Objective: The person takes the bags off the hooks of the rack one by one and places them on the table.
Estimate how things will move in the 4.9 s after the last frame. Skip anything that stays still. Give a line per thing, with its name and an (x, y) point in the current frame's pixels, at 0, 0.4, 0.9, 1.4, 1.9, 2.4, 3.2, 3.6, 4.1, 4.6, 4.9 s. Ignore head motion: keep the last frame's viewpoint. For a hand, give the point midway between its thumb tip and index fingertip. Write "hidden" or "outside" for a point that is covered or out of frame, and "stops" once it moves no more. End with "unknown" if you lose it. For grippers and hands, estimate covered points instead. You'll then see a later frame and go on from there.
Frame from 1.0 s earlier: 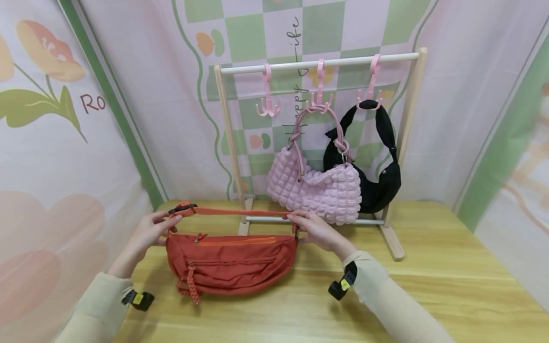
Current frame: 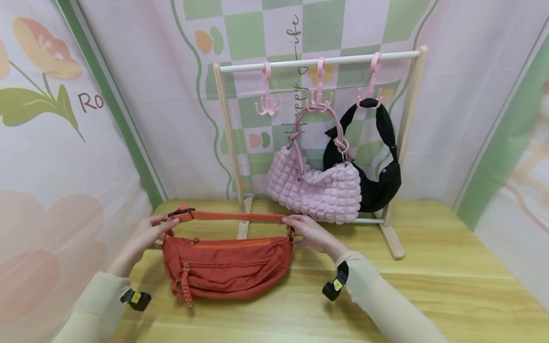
red-orange waist bag: (227, 267) (227, 269) (226, 272) (227, 273) (227, 274) (226, 275) (226, 279) (226, 281) stops
left hand: (189, 219) (192, 224) (191, 225) (193, 227) (194, 229) (194, 230) (195, 234) (197, 237) (197, 240) stops
right hand: (294, 221) (293, 223) (291, 226) (292, 228) (292, 232) (290, 235) (289, 242) stops

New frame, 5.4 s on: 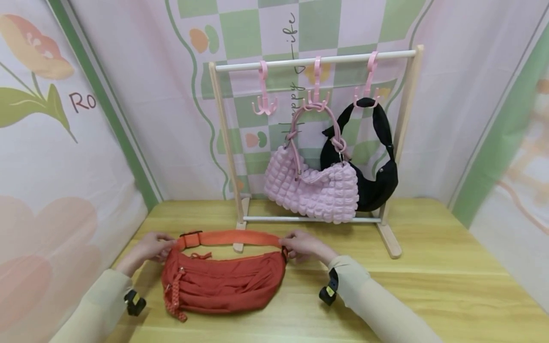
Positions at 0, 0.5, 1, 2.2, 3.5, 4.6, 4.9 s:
left hand: (188, 243) (183, 240) (184, 236) (207, 220) (235, 206) (257, 196) (262, 190)
right hand: (293, 242) (295, 239) (297, 236) (305, 222) (325, 198) (352, 182) (358, 177)

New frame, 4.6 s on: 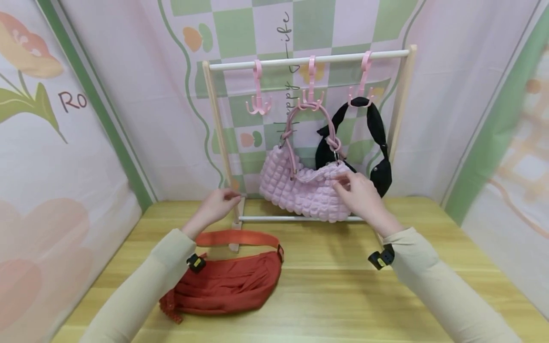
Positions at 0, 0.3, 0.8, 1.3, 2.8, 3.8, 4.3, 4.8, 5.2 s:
left hand: (253, 196) (257, 190) (265, 178) (269, 168) (295, 133) (305, 112) (309, 99) (312, 84) (315, 77)
right hand: (347, 181) (353, 176) (357, 167) (356, 159) (351, 145) (347, 138) (347, 136) (347, 132) (347, 129)

